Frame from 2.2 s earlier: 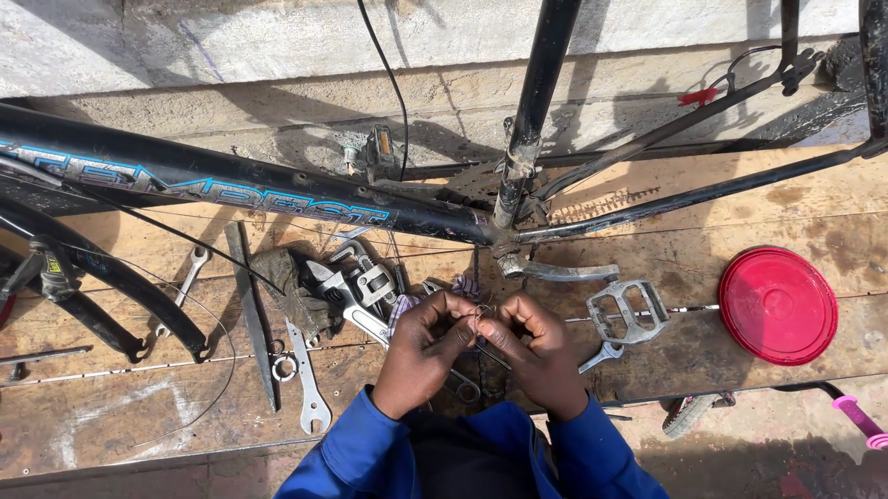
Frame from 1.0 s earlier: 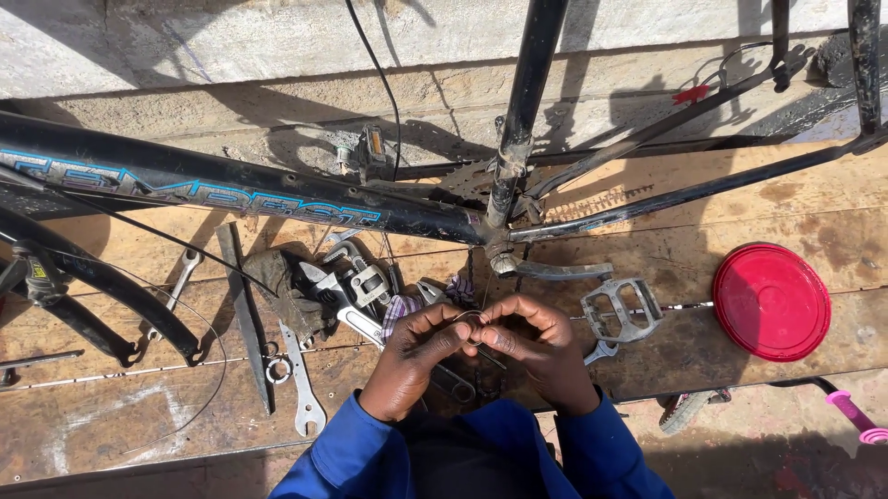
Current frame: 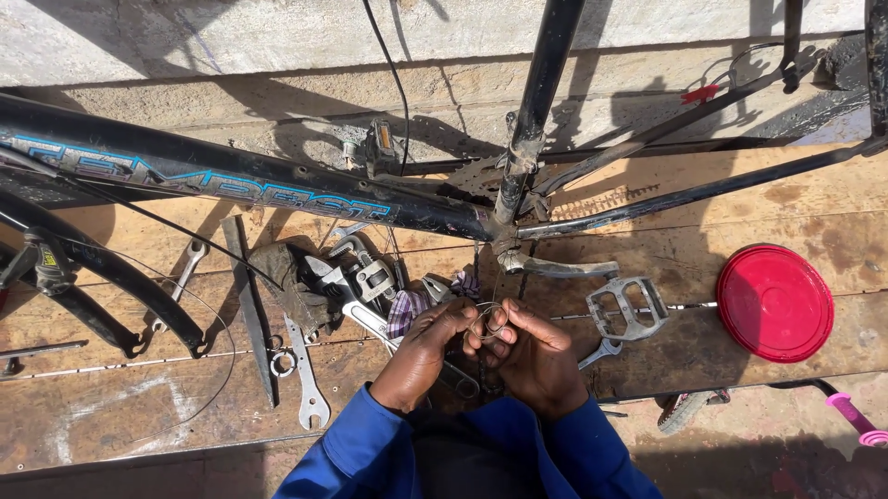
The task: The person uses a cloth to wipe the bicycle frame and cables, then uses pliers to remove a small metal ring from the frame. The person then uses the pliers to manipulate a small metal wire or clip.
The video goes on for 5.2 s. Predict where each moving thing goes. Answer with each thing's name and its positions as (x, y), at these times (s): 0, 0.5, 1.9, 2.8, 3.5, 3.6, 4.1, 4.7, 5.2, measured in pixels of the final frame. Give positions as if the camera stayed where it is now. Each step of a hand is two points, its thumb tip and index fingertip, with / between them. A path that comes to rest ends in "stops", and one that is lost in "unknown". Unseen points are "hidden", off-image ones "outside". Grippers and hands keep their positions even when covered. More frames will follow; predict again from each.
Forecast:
red-handled pliers: (437, 288) (437, 288) (437, 288) (451, 310) (483, 324) (489, 344) (480, 339) (479, 353) (477, 350)
small thin metal wire: (484, 316) (484, 306) (454, 345) (421, 309) (425, 299) (428, 299) (428, 303) (435, 303) (435, 305)
left hand: (473, 311)/(478, 334) (469, 331)/(467, 339) (433, 298)/(440, 313) (422, 303)/(420, 315) (416, 300)/(429, 305) (418, 302)/(428, 306) (423, 307)/(433, 309) stops
right hand: (509, 305)/(504, 324) (508, 291)/(493, 289) (497, 385)/(490, 423) (461, 340)/(482, 305) (497, 351)/(505, 346) (503, 376)/(520, 369) (489, 371)/(488, 356) (496, 376)/(478, 359) (490, 370)/(485, 371)

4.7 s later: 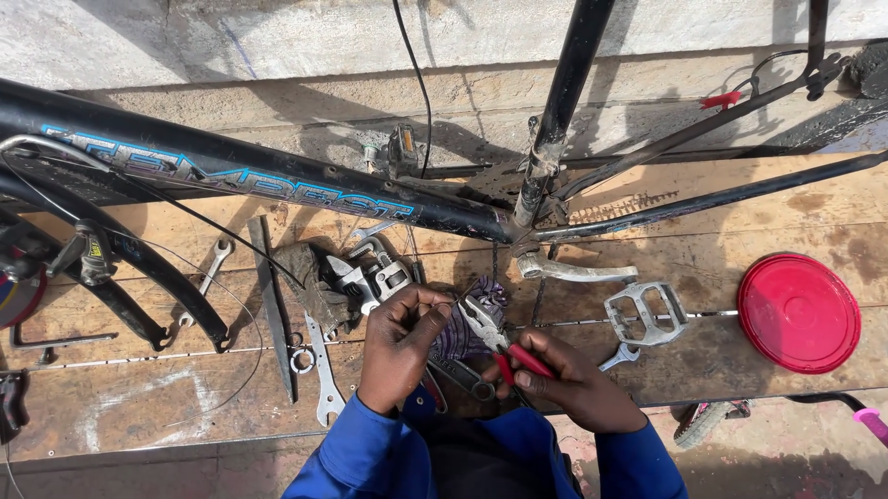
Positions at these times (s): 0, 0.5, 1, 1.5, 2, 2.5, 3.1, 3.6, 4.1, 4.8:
red-handled pliers: (502, 347) (500, 344) (500, 346) (498, 347) (494, 337) (489, 333) (489, 339) (494, 326) (496, 329) (497, 333)
small thin metal wire: (455, 301) (455, 303) (453, 303) (452, 305) (445, 302) (445, 301) (446, 301) (446, 325) stops
right hand: (515, 373)/(497, 358) (509, 368)/(504, 369) (506, 369)/(507, 373) (504, 370)/(508, 377) (492, 360)/(509, 359) (486, 358)/(496, 356) (491, 363)/(498, 371) (490, 349)/(506, 345) (488, 347)/(511, 347) (491, 351)/(512, 354)

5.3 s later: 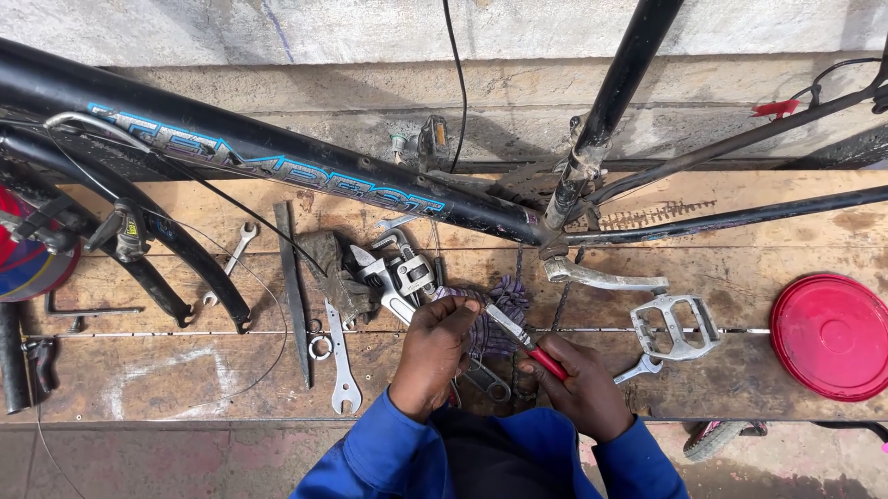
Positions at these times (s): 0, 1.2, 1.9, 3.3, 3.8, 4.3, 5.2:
small thin metal wire: (477, 308) (481, 308) (474, 307) (477, 302) (481, 302) (464, 292) (477, 306)
left hand: (476, 302)/(476, 318) (483, 314)/(477, 321) (473, 312)/(470, 319) (473, 308)/(477, 304) (478, 308)/(478, 313) (447, 297)/(459, 295) (478, 315)/(480, 311)

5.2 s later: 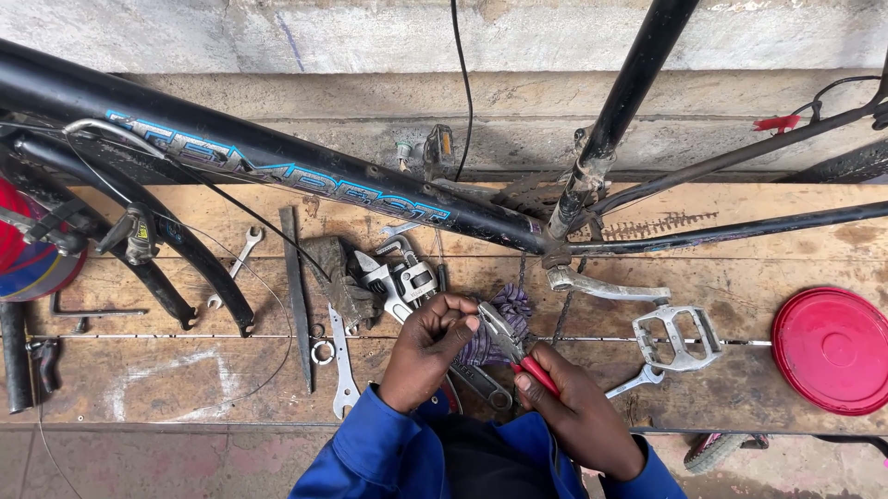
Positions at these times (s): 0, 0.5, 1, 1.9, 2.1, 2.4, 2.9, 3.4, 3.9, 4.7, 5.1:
red-handled pliers: (519, 356) (527, 354) (523, 352) (511, 341) (554, 344) (532, 319) (591, 298) (606, 288) (549, 359) (541, 356) (545, 346)
small thin metal wire: (476, 312) (484, 311) (456, 313) (445, 330) (454, 335) (482, 356) (508, 364) (519, 346) (486, 306) stops
left hand: (476, 320)/(478, 317) (481, 317)/(481, 321) (448, 306)/(458, 302) (445, 317)/(455, 297) (455, 322)/(464, 300) (483, 338)/(491, 315) (520, 371)/(529, 357) (506, 349)/(510, 362) (470, 317)/(483, 326) (465, 311)/(478, 317) (466, 313)/(474, 317)
right hand: (516, 376)/(527, 394) (525, 371)/(535, 390) (526, 374)/(538, 389) (505, 365)/(532, 373) (516, 369)/(539, 373) (506, 357)/(509, 351) (543, 358)/(549, 359) (557, 333)/(563, 329) (551, 385)/(523, 401) (539, 379)/(534, 406) (542, 368)/(562, 398)

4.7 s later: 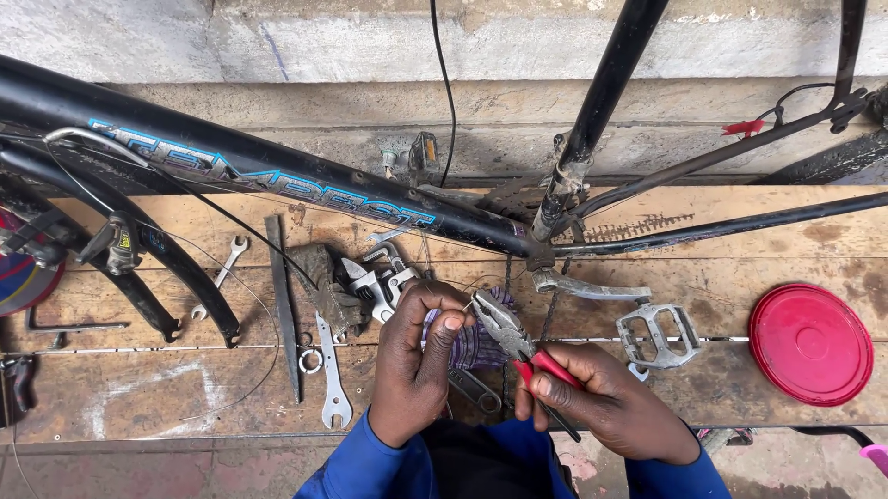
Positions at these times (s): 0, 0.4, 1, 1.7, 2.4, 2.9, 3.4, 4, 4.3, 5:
red-handled pliers: (527, 355) (531, 345) (509, 338) (527, 346) (534, 349) (521, 348) (528, 345) (531, 352) (528, 350) (522, 351)
small thin metal wire: (468, 306) (467, 304) (455, 297) (467, 296) (472, 291) (466, 288) (476, 289) (479, 293) (477, 297) (477, 302)
left hand: (452, 312)/(465, 317) (453, 313)/(461, 318) (451, 305)/(450, 315) (468, 308)/(474, 305) (475, 310)/(476, 312) (458, 315)/(466, 303) (473, 306)/(472, 308) (476, 308)/(475, 313) (474, 310)/(476, 315) (466, 314)/(464, 319)
right hand: (526, 377)/(522, 404) (529, 367)/(549, 395) (508, 352)/(527, 351) (520, 369)/(532, 382) (535, 369)/(537, 398) (511, 367)/(531, 364) (517, 363)/(534, 379) (525, 371)/(548, 394) (522, 368)/(560, 391) (515, 371)/(540, 373)

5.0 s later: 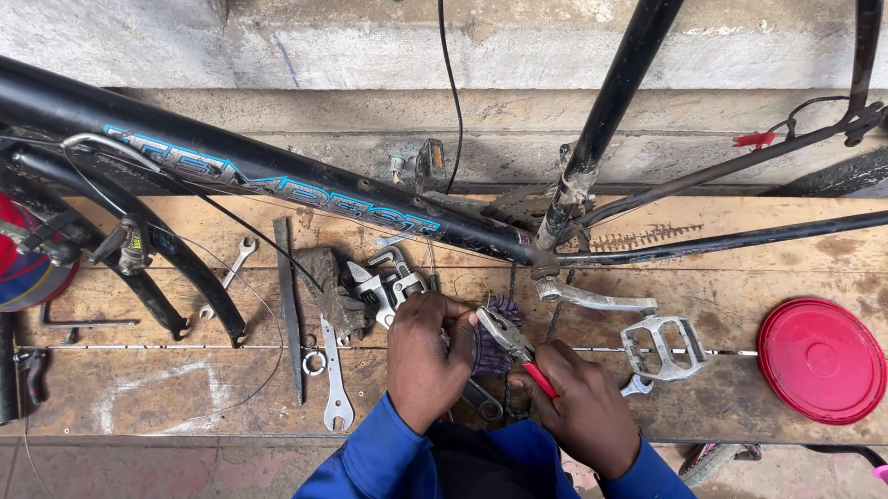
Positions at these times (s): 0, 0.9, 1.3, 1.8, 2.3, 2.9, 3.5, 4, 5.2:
red-handled pliers: (523, 356) (537, 348) (529, 356) (542, 357) (544, 356) (512, 352) (535, 347) (507, 360) (502, 361)
small thin metal wire: (479, 306) (471, 290) (475, 295) (482, 291) (482, 297) (472, 312) (476, 308) (438, 301) hidden
left hand: (467, 318)/(465, 323) (469, 308)/(473, 302) (471, 309)/(478, 302) (487, 321)/(496, 311) (471, 330)/(489, 315) (469, 324)/(467, 331) (475, 315)/(476, 316) (433, 306)/(430, 292) (353, 287)/(377, 307)
right hand: (516, 377)/(541, 380) (531, 370)/(547, 378) (525, 379)/(532, 393) (535, 383)/(526, 386) (536, 378)/(572, 395) (503, 364)/(518, 340) (522, 362)/(546, 379) (505, 380)/(526, 383) (502, 381)/(520, 372)

